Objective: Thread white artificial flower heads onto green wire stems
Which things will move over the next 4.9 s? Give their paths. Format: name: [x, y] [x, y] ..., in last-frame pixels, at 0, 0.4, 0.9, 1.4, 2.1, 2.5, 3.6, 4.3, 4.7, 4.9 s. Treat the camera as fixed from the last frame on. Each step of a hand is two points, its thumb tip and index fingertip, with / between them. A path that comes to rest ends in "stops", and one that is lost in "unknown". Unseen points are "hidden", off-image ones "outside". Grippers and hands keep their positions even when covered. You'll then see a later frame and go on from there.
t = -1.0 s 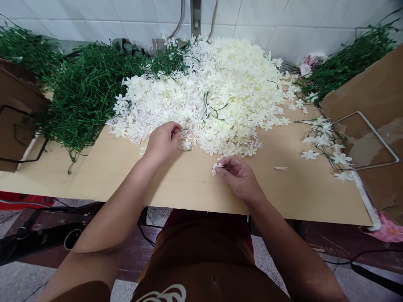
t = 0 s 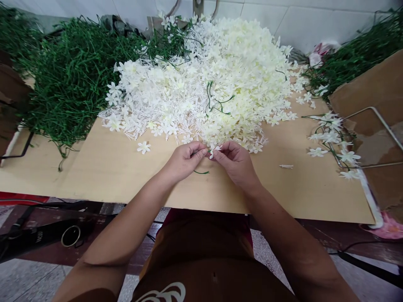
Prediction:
white flower head: [213, 152] [213, 154] [210, 155] [209, 159] [211, 160] [212, 160] [210, 159] [210, 155] stops
left hand: [211, 151]/[206, 158] [215, 151]/[206, 162] [216, 151]/[204, 164] [217, 154]/[204, 165] [218, 154]/[205, 167] [219, 156]/[205, 169] [219, 151]/[210, 165] [217, 148]/[209, 163] [215, 149]/[209, 163] [213, 149]/[207, 163]
right hand: [212, 152]/[218, 153] [213, 156]/[219, 155] [213, 159]/[219, 158] [210, 165]/[218, 162] [213, 166]/[220, 164] [214, 166]/[220, 164] [212, 160]/[218, 160] [212, 158]/[217, 157] [210, 158]/[218, 158] [207, 159]/[217, 159]

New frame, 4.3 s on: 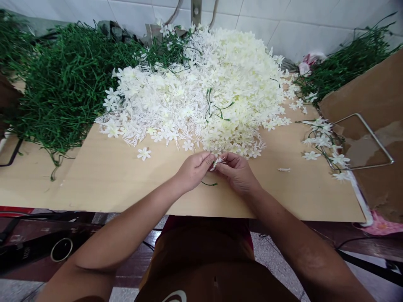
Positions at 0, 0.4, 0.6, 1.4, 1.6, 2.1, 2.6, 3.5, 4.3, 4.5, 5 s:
green forked wire stem: [204, 180] [204, 180] [204, 178] [183, 170] [175, 170] [170, 175] [183, 177] stops
white flower head: [216, 163] [216, 163] [215, 162] [206, 158] [195, 152] [189, 151] [197, 154] stops
white flower head: hidden hidden hidden hidden hidden hidden [180, 121] [202, 138] stops
small white flower stamen: hidden hidden hidden hidden hidden [216, 124] [222, 131] [209, 138] stops
left hand: [219, 154]/[211, 168] [217, 155]/[211, 169] [215, 155]/[209, 168] [188, 158]/[187, 163] [173, 157]/[175, 157] [181, 143]/[186, 141] [177, 125]/[181, 120] [206, 139]/[201, 131] [207, 141]/[200, 133] stops
right hand: [214, 164]/[218, 162] [213, 164]/[219, 164] [210, 166]/[219, 164] [213, 157]/[210, 157] [202, 144]/[201, 145] [213, 131]/[213, 128] [218, 131]/[224, 129] [205, 139]/[208, 140] [212, 141]/[207, 144] stops

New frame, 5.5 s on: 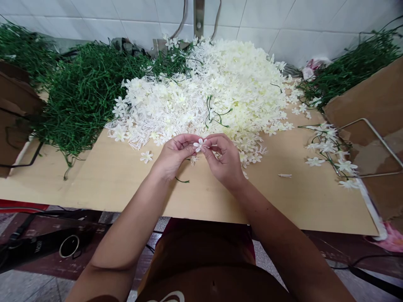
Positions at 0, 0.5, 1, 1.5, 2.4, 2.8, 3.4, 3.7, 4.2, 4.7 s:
green forked wire stem: [178, 180] [178, 180] [178, 180] [178, 180] [181, 164] [170, 150] [194, 189] [194, 185] stops
white flower head: [193, 159] hidden hidden hidden [189, 150] [180, 146] [208, 199] [208, 190] [210, 188] [213, 188]
white flower head: [199, 145] [204, 146] [205, 148] [207, 149] [208, 166] [207, 173] [211, 163] [211, 163] [209, 166] [207, 169]
small white flower stamen: [203, 145] [207, 146] [208, 149] [212, 148] [213, 164] [213, 171] [217, 160] [217, 161] [215, 164] [213, 169]
left hand: [207, 147]/[200, 140] [208, 146]/[200, 142] [205, 147]/[201, 147] [205, 146]/[203, 145] [181, 171]/[184, 173] [172, 138]/[168, 132] [209, 164]/[203, 172] stops
right hand: [203, 148]/[203, 149] [209, 147]/[209, 149] [206, 149]/[208, 151] [206, 150]/[211, 146] [206, 170]/[212, 166] [204, 175]/[211, 173] [213, 164]/[215, 164] [213, 165]/[216, 165] [207, 169]/[213, 167] [204, 172]/[212, 171]

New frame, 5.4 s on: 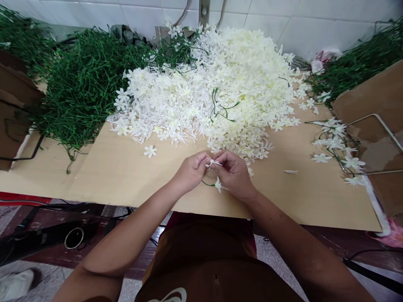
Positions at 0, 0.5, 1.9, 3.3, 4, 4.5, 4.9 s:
green forked wire stem: [205, 180] [204, 179] [204, 182] [383, 166] hidden hidden hidden
white flower head: [219, 185] [219, 183] [220, 187] [367, 165] hidden hidden hidden
white flower head: [211, 163] [210, 161] [215, 166] [380, 165] hidden hidden hidden
small white flower stamen: [291, 172] [291, 172] [291, 172] [291, 172] [279, 147] [269, 147] [266, 153]
left hand: [212, 158]/[207, 168] [215, 157]/[205, 168] [214, 160]/[207, 173] [212, 162]/[208, 167] [206, 158]/[206, 164] [201, 127]/[204, 118] [196, 108]/[197, 109]
right hand: [208, 164]/[217, 166] [206, 164]/[215, 164] [212, 172]/[219, 167] [378, 161]/[391, 148] [278, 149]/[277, 149] [266, 151]/[262, 150] [263, 156]/[257, 153]

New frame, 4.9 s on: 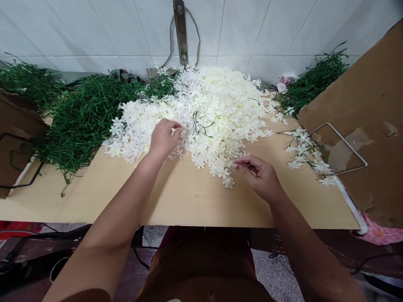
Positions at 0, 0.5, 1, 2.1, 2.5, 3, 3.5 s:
white flower head: [177, 132] [183, 144] [201, 160] [201, 165] [208, 168] [205, 169] [200, 172]
small white flower stamen: [238, 164] [221, 165] [203, 164] [204, 165] [211, 166] [207, 167] [202, 171]
left hand: [180, 130]/[181, 130] [183, 142]/[178, 146] [203, 158]/[198, 162] [204, 161]/[198, 166] [177, 160]/[179, 160] [127, 139]/[128, 138] [153, 152]/[154, 150]
right hand: [237, 166]/[233, 164] [218, 167]/[218, 165] [201, 166]/[205, 163] [199, 167]/[203, 160] [207, 166]/[208, 166] [205, 168]/[207, 169] [201, 172]/[202, 173]

